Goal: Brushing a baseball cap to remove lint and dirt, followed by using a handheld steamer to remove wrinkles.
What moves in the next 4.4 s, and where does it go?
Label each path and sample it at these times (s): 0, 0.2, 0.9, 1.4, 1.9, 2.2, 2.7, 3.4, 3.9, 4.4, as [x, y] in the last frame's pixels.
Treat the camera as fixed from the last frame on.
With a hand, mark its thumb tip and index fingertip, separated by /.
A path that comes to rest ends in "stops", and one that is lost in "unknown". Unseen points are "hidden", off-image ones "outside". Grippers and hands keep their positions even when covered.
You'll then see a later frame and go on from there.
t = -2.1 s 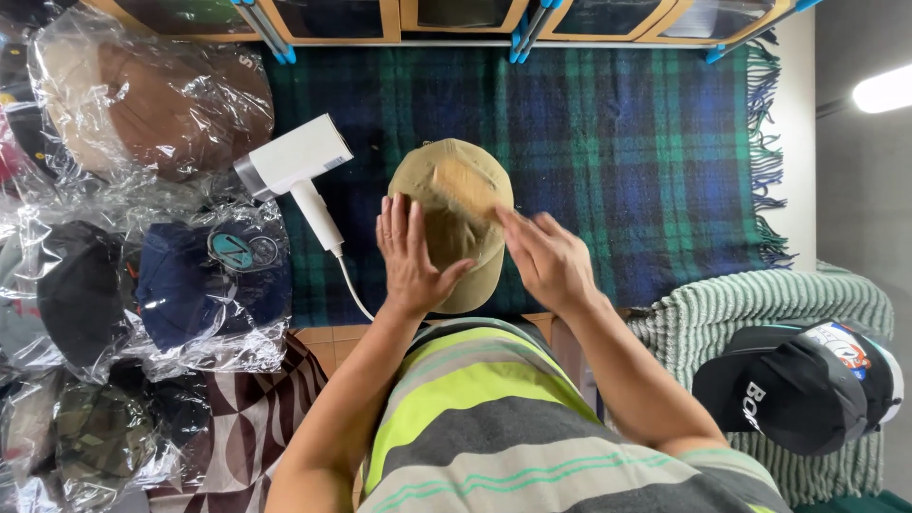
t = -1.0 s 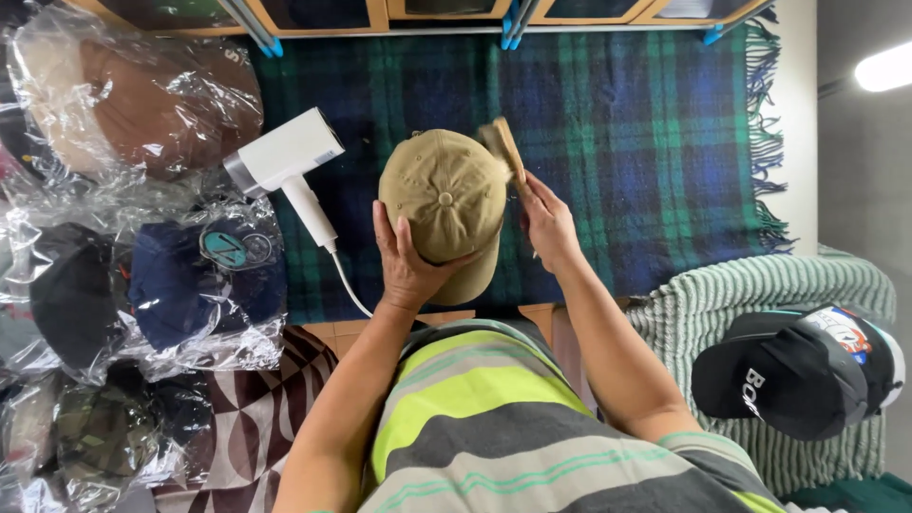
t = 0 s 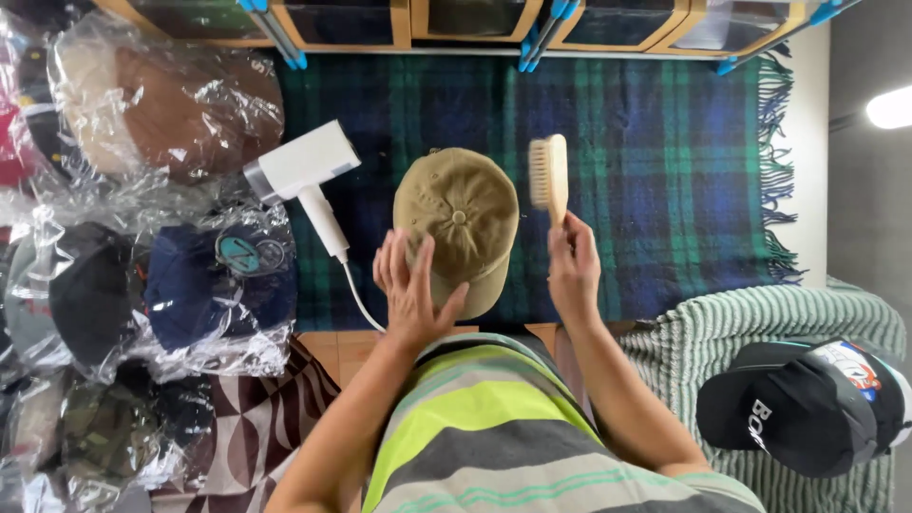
wooden bristle brush: [553, 188] [462, 202] [504, 192] [480, 125] [461, 144] [396, 148] [392, 174] [422, 167] [378, 251] [377, 246]
left hand: [471, 285]/[430, 237] [490, 262]/[451, 214] [480, 196]/[488, 182] [467, 137]/[460, 140] [435, 154]/[434, 137] [386, 154]/[375, 163] [374, 199]/[366, 176] [402, 186]/[397, 172] [413, 274]/[397, 273] [395, 273]/[385, 262]
right hand: [558, 231]/[560, 218] [484, 267]/[495, 241] [444, 254]/[440, 249] [446, 255]/[441, 247] [439, 257]/[438, 250] [454, 252]/[447, 243] [505, 172]/[494, 155] [487, 175]/[482, 157] [510, 275]/[521, 240] [514, 267]/[531, 232]

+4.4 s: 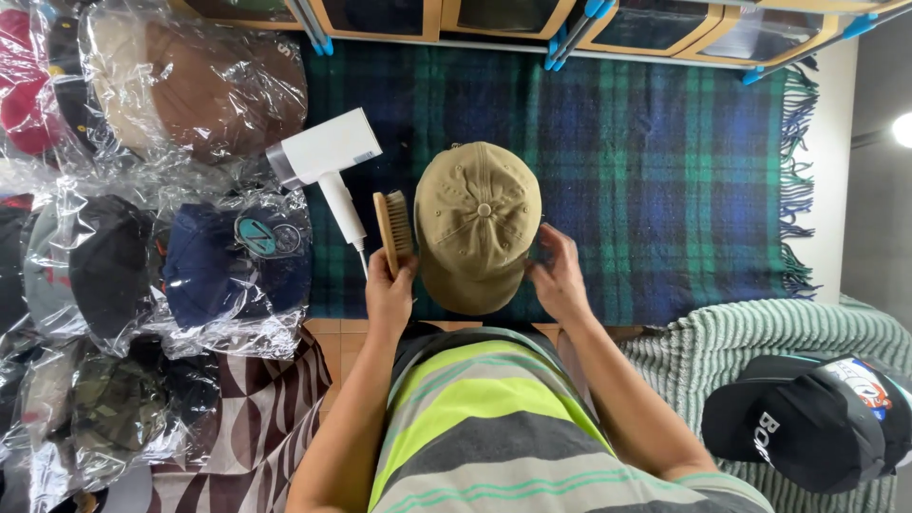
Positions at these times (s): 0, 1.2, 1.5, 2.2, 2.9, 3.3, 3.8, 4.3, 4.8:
wooden bristle brush: [392, 235] [405, 228] [407, 247] [381, 221] [415, 224] [453, 226] [510, 134] [508, 172] [551, 222]
left hand: [409, 264]/[399, 252] [409, 254]/[397, 229] [408, 269]/[400, 245] [385, 248]/[371, 223] [462, 244]/[445, 224] [485, 262]/[465, 235] [490, 264]/[463, 229] [488, 229]/[467, 186] [479, 230]/[459, 187]
right hand: [527, 264]/[547, 230] [483, 229]/[526, 181] [481, 229]/[525, 182] [501, 195]/[511, 164] [451, 275]/[451, 229] [494, 244]/[464, 210] [544, 157]/[534, 137] [539, 205]/[533, 208] [552, 244]/[553, 229]

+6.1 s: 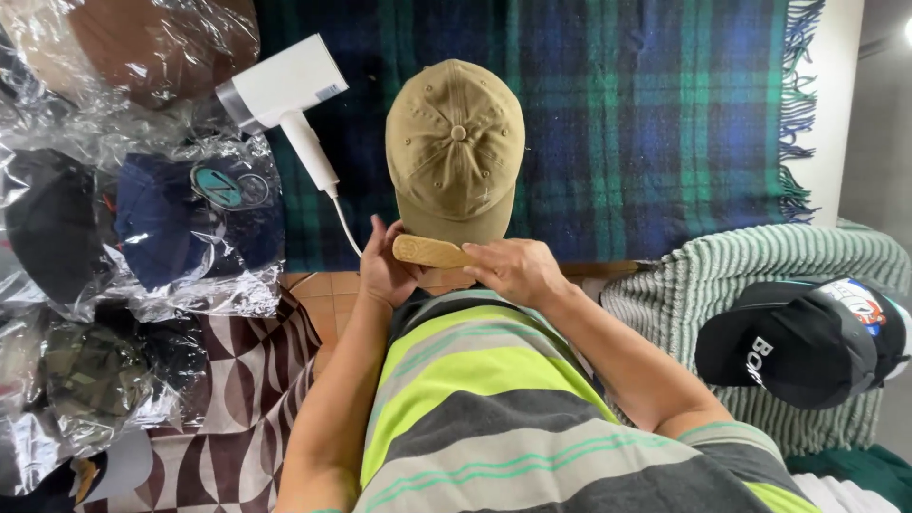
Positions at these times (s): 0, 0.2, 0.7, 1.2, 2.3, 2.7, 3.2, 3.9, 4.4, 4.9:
wooden bristle brush: [439, 254] [530, 224] [544, 203] [567, 195] [482, 116] [539, 121] [529, 83] [536, 119] [563, 114] [533, 139]
left hand: [373, 219]/[408, 223] [410, 223]/[412, 224] [412, 225]/[416, 224] [413, 227]/[417, 225] [411, 233]/[415, 237] [411, 229]/[417, 232] [416, 226]/[421, 231] [419, 223]/[424, 226] [412, 210]/[400, 206] [409, 120]/[392, 87]
right hand: [469, 269]/[462, 250] [552, 240]/[554, 227] [568, 208]/[567, 196] [590, 220]/[596, 201] [507, 154]/[518, 168] [553, 153]/[535, 177] [548, 115]/[549, 146] [560, 161]/[553, 166] [579, 146]/[562, 166] [540, 148]/[538, 173]

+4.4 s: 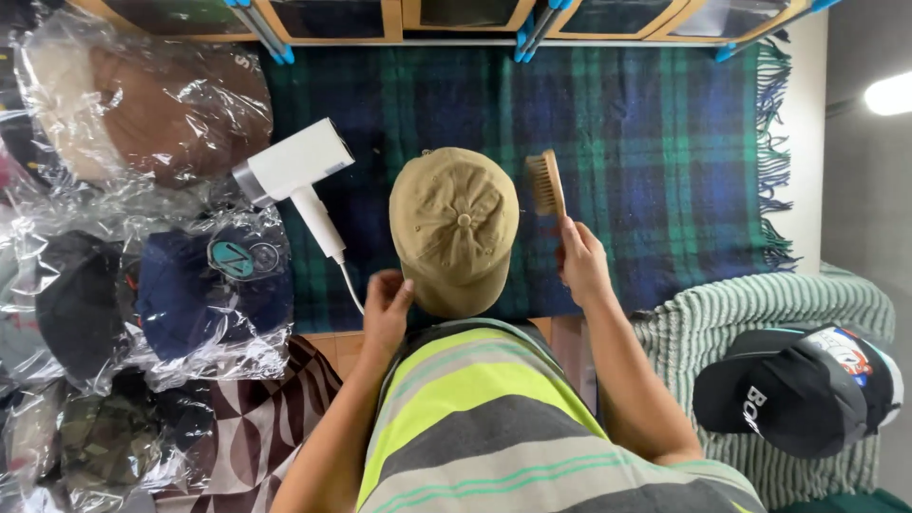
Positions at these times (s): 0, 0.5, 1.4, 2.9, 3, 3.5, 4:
wooden bristle brush: [550, 192] [522, 210] [562, 187] [565, 214] stops
white handheld steamer: [296, 168] [296, 168] [296, 168] [427, 146] [461, 149] [494, 145] [488, 144]
left hand: [412, 280]/[400, 274] [409, 211]/[392, 177] [401, 213]/[387, 177] [410, 199]/[381, 177] [427, 197]/[404, 170] [452, 184]/[429, 160] [443, 184]/[423, 153]
right hand: [566, 219]/[552, 235] [531, 217]/[530, 237] [536, 203]/[544, 180] [436, 238]/[505, 172] stops

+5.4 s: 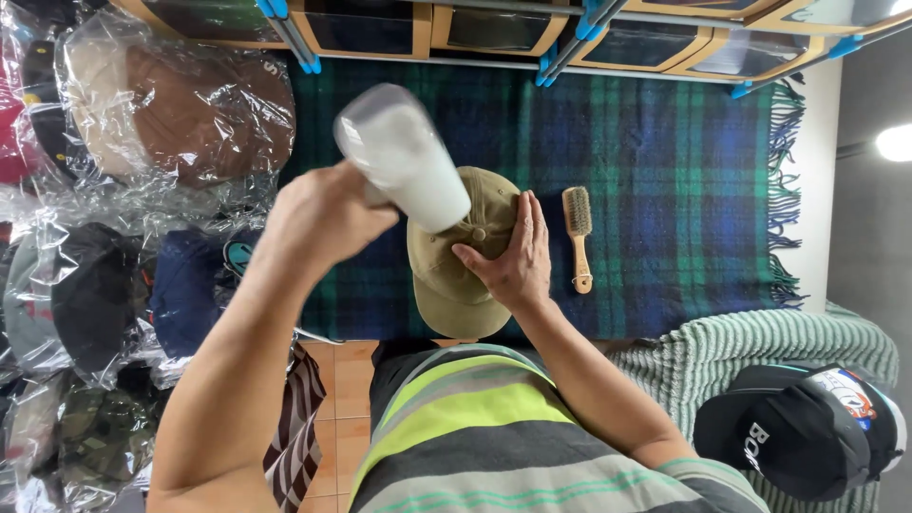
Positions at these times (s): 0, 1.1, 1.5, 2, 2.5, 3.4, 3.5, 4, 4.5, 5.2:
white handheld steamer: [403, 161] [437, 178] [360, 204] [348, 214] [344, 230] [466, 166] [433, 180] [335, 267] [341, 191] [547, 258]
left hand: [405, 209]/[362, 193] [419, 224]/[390, 210] [364, 250]/[340, 256] [358, 242]/[350, 249] [355, 259]/[349, 266] [435, 210]/[408, 192] [419, 231]/[386, 216] [342, 291]/[330, 290] [343, 224]/[325, 237] [545, 343]/[521, 268]
right hand: [452, 251]/[525, 190] [495, 192]/[489, 168] [496, 192]/[494, 168] [489, 190]/[493, 168] [491, 188]/[492, 167] [496, 190]/[494, 171] [495, 193]/[494, 168] [486, 196]/[491, 167] [479, 191]/[495, 164] [519, 317]/[533, 288]

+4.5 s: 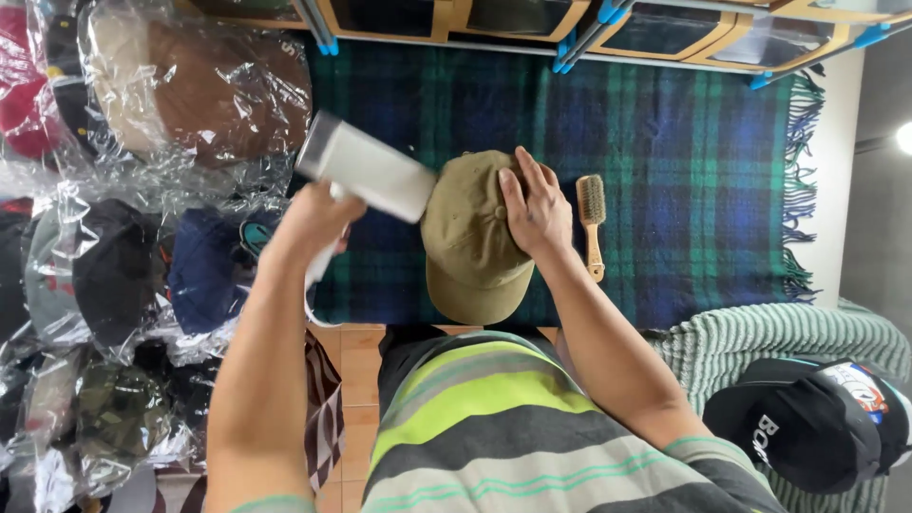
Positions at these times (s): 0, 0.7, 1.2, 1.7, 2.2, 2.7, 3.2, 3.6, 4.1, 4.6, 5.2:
white handheld steamer: [365, 171] [571, 239] [583, 203] [555, 179] [598, 152] [579, 131] [593, 119] [599, 168] [593, 164] [619, 173] [597, 268]
left hand: [367, 204]/[347, 216] [568, 324]/[545, 249] [494, 256]/[428, 200] [506, 240]/[446, 182] [512, 219]/[467, 168] [510, 217]/[471, 167] [509, 216]/[469, 168] [512, 217]/[471, 167] [508, 216]/[468, 166] [538, 246]/[514, 167] [525, 249]/[479, 172]
right hand: [502, 173]/[518, 147] [541, 299]/[555, 271] [593, 251]/[605, 251] [566, 233]/[586, 201] [619, 171]/[608, 187] [576, 182]/[595, 167] [619, 141]/[611, 151] [603, 213]/[622, 220] [617, 181]/[604, 197] [630, 215]/[627, 221] [595, 307]/[603, 334]

